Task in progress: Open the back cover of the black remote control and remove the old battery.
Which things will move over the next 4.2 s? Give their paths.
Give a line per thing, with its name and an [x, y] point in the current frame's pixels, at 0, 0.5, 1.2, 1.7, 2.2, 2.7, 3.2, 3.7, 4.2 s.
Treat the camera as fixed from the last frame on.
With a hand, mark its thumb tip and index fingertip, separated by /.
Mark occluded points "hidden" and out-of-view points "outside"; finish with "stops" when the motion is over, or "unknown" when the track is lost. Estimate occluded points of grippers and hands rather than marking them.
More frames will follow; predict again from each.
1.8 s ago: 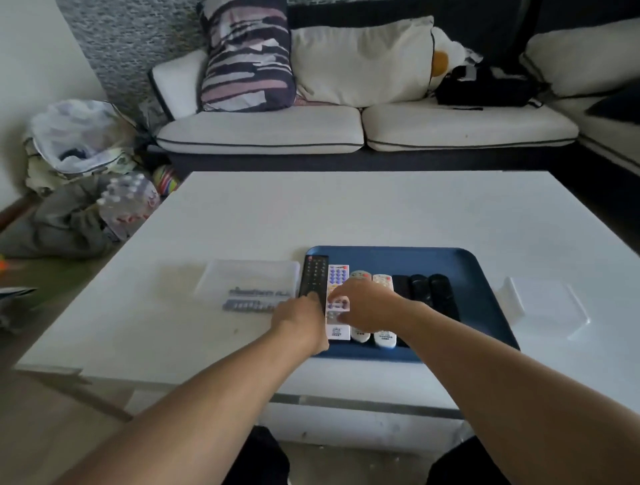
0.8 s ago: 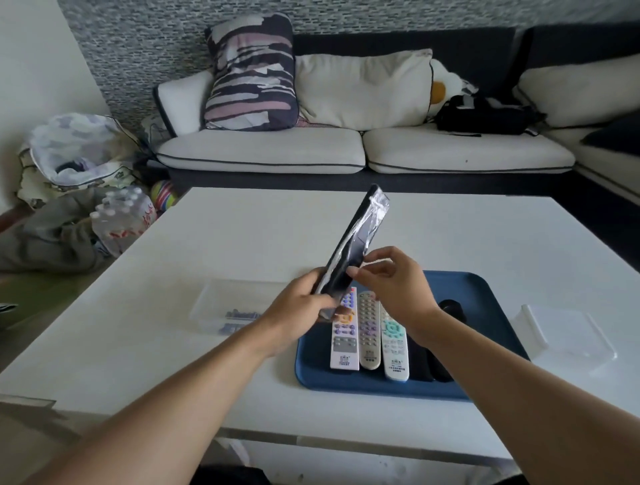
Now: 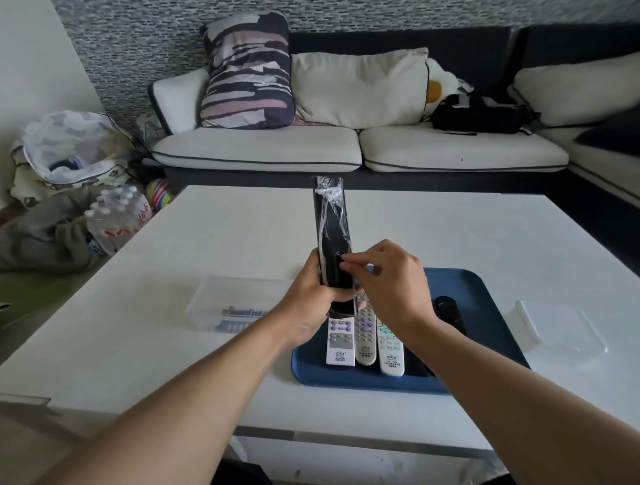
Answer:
black remote control in plastic wrap: [334, 245] [337, 259] [318, 273] [328, 277] [342, 266] [347, 267] [348, 271] [338, 268] [335, 272]
black battery cover: [338, 272] [336, 290] [346, 413] [346, 412] [351, 405] stops
old dark blue battery: hidden hidden [317, 298] [327, 302] [339, 299] [345, 300] [346, 305] [343, 301] [340, 298]
old dark blue battery: hidden hidden [312, 297] [320, 301] [333, 298] [340, 300] [342, 304] hidden hidden
left hand: [354, 298]/[348, 262] [329, 256]/[361, 273] [306, 262]/[326, 282] [316, 266]/[337, 285] [328, 260]/[349, 280] [335, 265]/[356, 276] [338, 270]/[362, 282] [328, 265]/[353, 285] [327, 268]/[347, 282]
right hand: [346, 262]/[343, 255] [342, 276]/[344, 264] [340, 417]/[351, 399] [340, 415]/[375, 408] [349, 292]/[348, 283] [344, 304]/[341, 287] [342, 304]/[341, 290] [353, 303]/[348, 308] [347, 279]/[345, 275]

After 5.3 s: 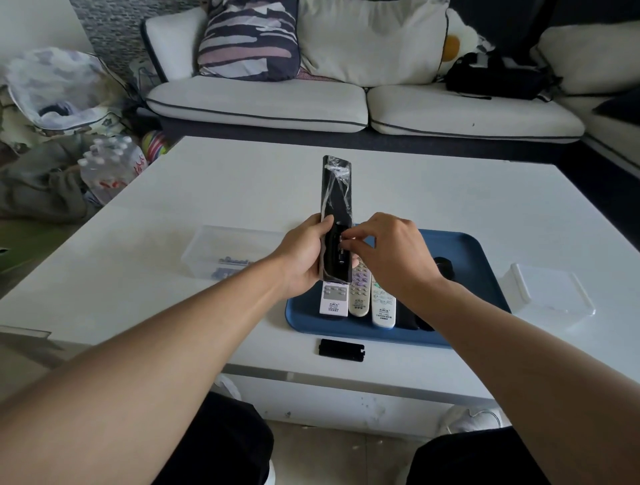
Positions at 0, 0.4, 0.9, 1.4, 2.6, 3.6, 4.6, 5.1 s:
black remote control in plastic wrap: [336, 219] [327, 209] [327, 211] [340, 226] [331, 208] [347, 194] [351, 201] [358, 206]
old dark blue battery: [341, 251] [333, 238] [331, 240] [332, 265] hidden [368, 252] [369, 260] [369, 254]
left hand: [330, 219]/[344, 224] [321, 208]/[334, 216] [320, 209]/[335, 216] [334, 225]/[348, 232] [328, 208]/[337, 219] [348, 203]/[353, 202] [347, 211]/[351, 204] [355, 215]/[361, 209]
right hand: [345, 237]/[341, 231] [337, 236]/[332, 230] [334, 233]/[330, 226] [332, 255]/[343, 256] [331, 246]/[336, 253] [353, 232]/[348, 232] [352, 236]/[343, 235] [358, 235]/[345, 233]

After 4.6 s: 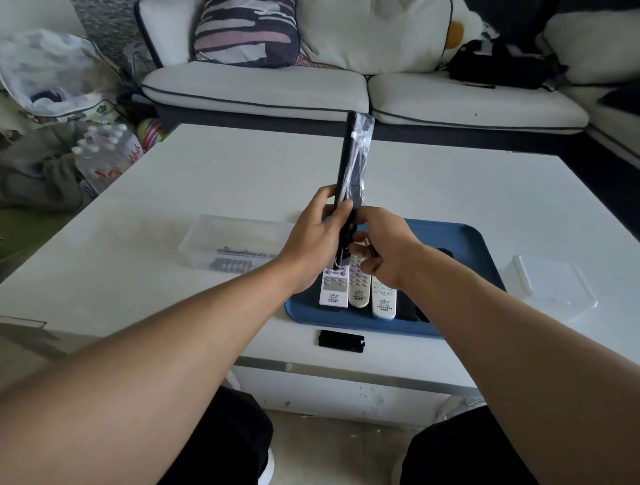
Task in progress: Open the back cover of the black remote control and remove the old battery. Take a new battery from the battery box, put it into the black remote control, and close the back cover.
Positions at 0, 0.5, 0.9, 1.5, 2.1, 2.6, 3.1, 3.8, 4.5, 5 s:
black remote control in plastic wrap: [352, 190] [359, 195] [352, 194] [327, 225] [314, 245] [310, 265] [306, 271] [313, 270] stops
small clear plastic box: [550, 288] [550, 288] [550, 288] [550, 288] [550, 288] [550, 288] [550, 288] [550, 288] [579, 280] [582, 283]
left hand: [348, 200]/[352, 193] [356, 204]/[363, 198] [355, 199]/[359, 203] [318, 209]/[332, 225] [311, 233]/[319, 247] [292, 213]/[290, 235] [295, 220]/[301, 226] [441, 245]/[432, 223] [533, 307]/[517, 238] [539, 311]/[514, 237]
right hand: [353, 226]/[345, 225] [360, 225]/[346, 223] [366, 218]/[363, 226] [368, 226]/[354, 224] [311, 276]/[330, 264] [306, 299]/[317, 284] [294, 312]/[305, 294] [507, 255]/[490, 256] [563, 297]/[550, 269] [571, 297]/[553, 267]

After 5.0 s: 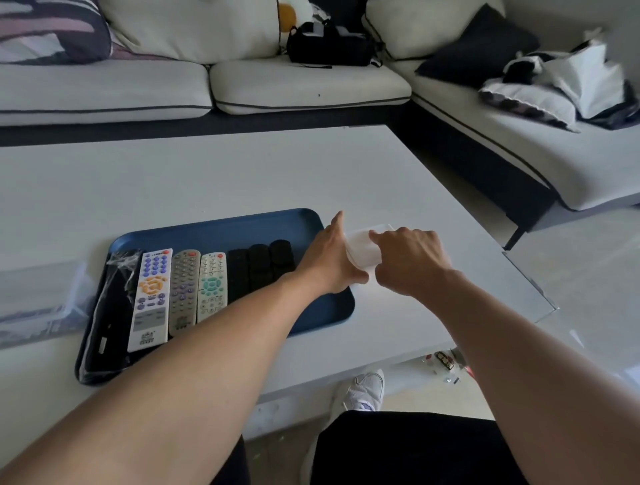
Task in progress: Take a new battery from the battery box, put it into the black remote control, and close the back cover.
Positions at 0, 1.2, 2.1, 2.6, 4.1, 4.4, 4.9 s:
large clear battery box: [40, 303] [40, 303] [40, 303] [40, 303] [17, 305] [23, 309] outside
left hand: [368, 278]/[338, 212] [365, 279]/[345, 217] [363, 288]/[330, 211] [87, 247]/[83, 215] outside outside outside
right hand: [386, 258]/[371, 233] [352, 246]/[363, 240] [372, 250]/[366, 258] [169, 247]/[157, 248] [24, 210]/[21, 190] [73, 264]/[67, 258] outside/[9, 317]

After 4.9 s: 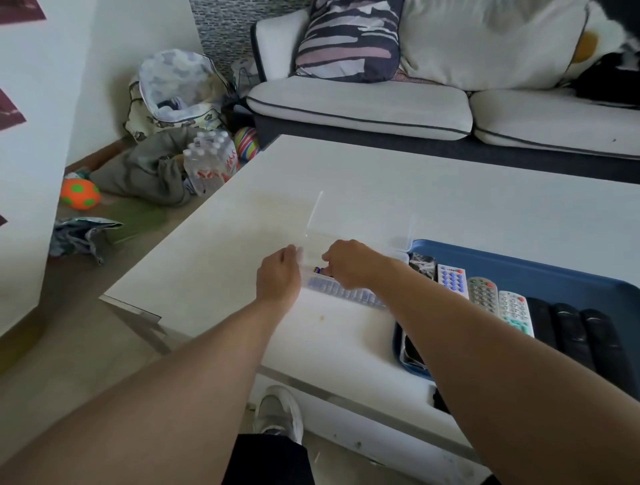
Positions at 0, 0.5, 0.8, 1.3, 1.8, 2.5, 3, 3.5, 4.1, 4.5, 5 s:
black remote control in plastic wrap: [422, 270] [422, 270] [422, 270] [422, 270] [422, 270] [422, 270] [422, 270] [420, 302] [419, 310] [417, 322] [420, 304]
new blue and gold battery: [318, 270] [318, 270] [319, 269] [317, 259] [314, 248] [475, 277] hidden hidden hidden hidden hidden
new blue and gold battery: hidden hidden hidden hidden [318, 244] [490, 286] hidden hidden hidden hidden hidden
left hand: [287, 247]/[299, 261] [290, 243]/[303, 256] [288, 245]/[299, 261] [286, 246]/[302, 261] [276, 240]/[279, 242] [441, 356]/[400, 343] [424, 352]/[410, 351] [432, 363]/[405, 337] [431, 362]/[402, 346] [451, 375]/[415, 361] [412, 318]/[407, 332]
right hand: [330, 267]/[335, 273] [326, 264]/[317, 270] [329, 262]/[309, 265] [320, 258]/[312, 269] [324, 249]/[314, 250] [471, 263]/[465, 263] [459, 272]/[455, 275] [453, 268]/[439, 264] [445, 265]/[442, 272] [455, 270]/[446, 280] [460, 228]/[459, 237]

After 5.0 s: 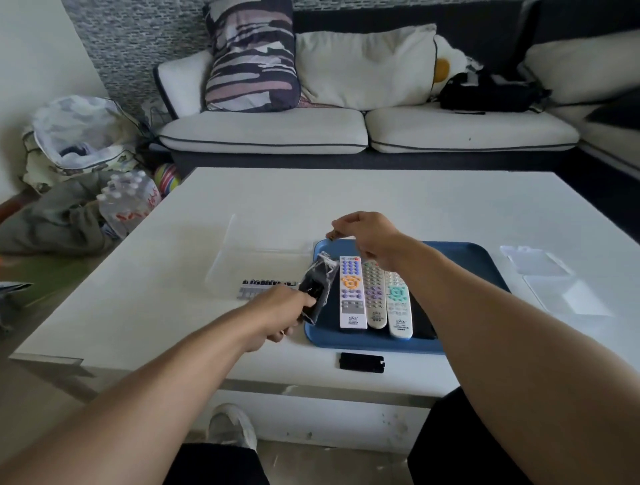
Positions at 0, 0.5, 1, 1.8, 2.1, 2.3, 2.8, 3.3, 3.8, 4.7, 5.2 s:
black remote control in plastic wrap: [316, 289] [323, 229] [317, 239] [320, 233] [320, 238] [315, 237] [319, 236] [318, 242] [326, 244] [327, 243] [342, 249]
new blue and gold battery: hidden hidden [340, 231] [342, 237] [343, 251] [335, 252] [332, 260] [332, 270] [338, 281] [329, 274] [340, 281]
new blue and gold battery: hidden hidden [376, 226] [370, 233] [368, 235] [370, 237] hidden hidden hidden [367, 257] [352, 251]
left hand: [309, 300]/[306, 312] [327, 261]/[332, 253] [333, 244]/[345, 244] [326, 227]/[342, 241] [323, 233]/[342, 244] [318, 231]/[335, 244] [324, 233]/[340, 245] [333, 255]/[341, 250] [340, 260]/[341, 248] [334, 250]/[339, 242] [343, 252]/[353, 244]
right hand: [336, 224]/[338, 231] [339, 218]/[344, 218] [346, 232]/[337, 226] [348, 239]/[338, 236] [336, 250]/[342, 245] [339, 254]/[339, 247] [334, 279]/[349, 268] [330, 282]/[339, 273] [337, 288]/[343, 281] [365, 248]/[356, 245] [353, 243]/[355, 236]

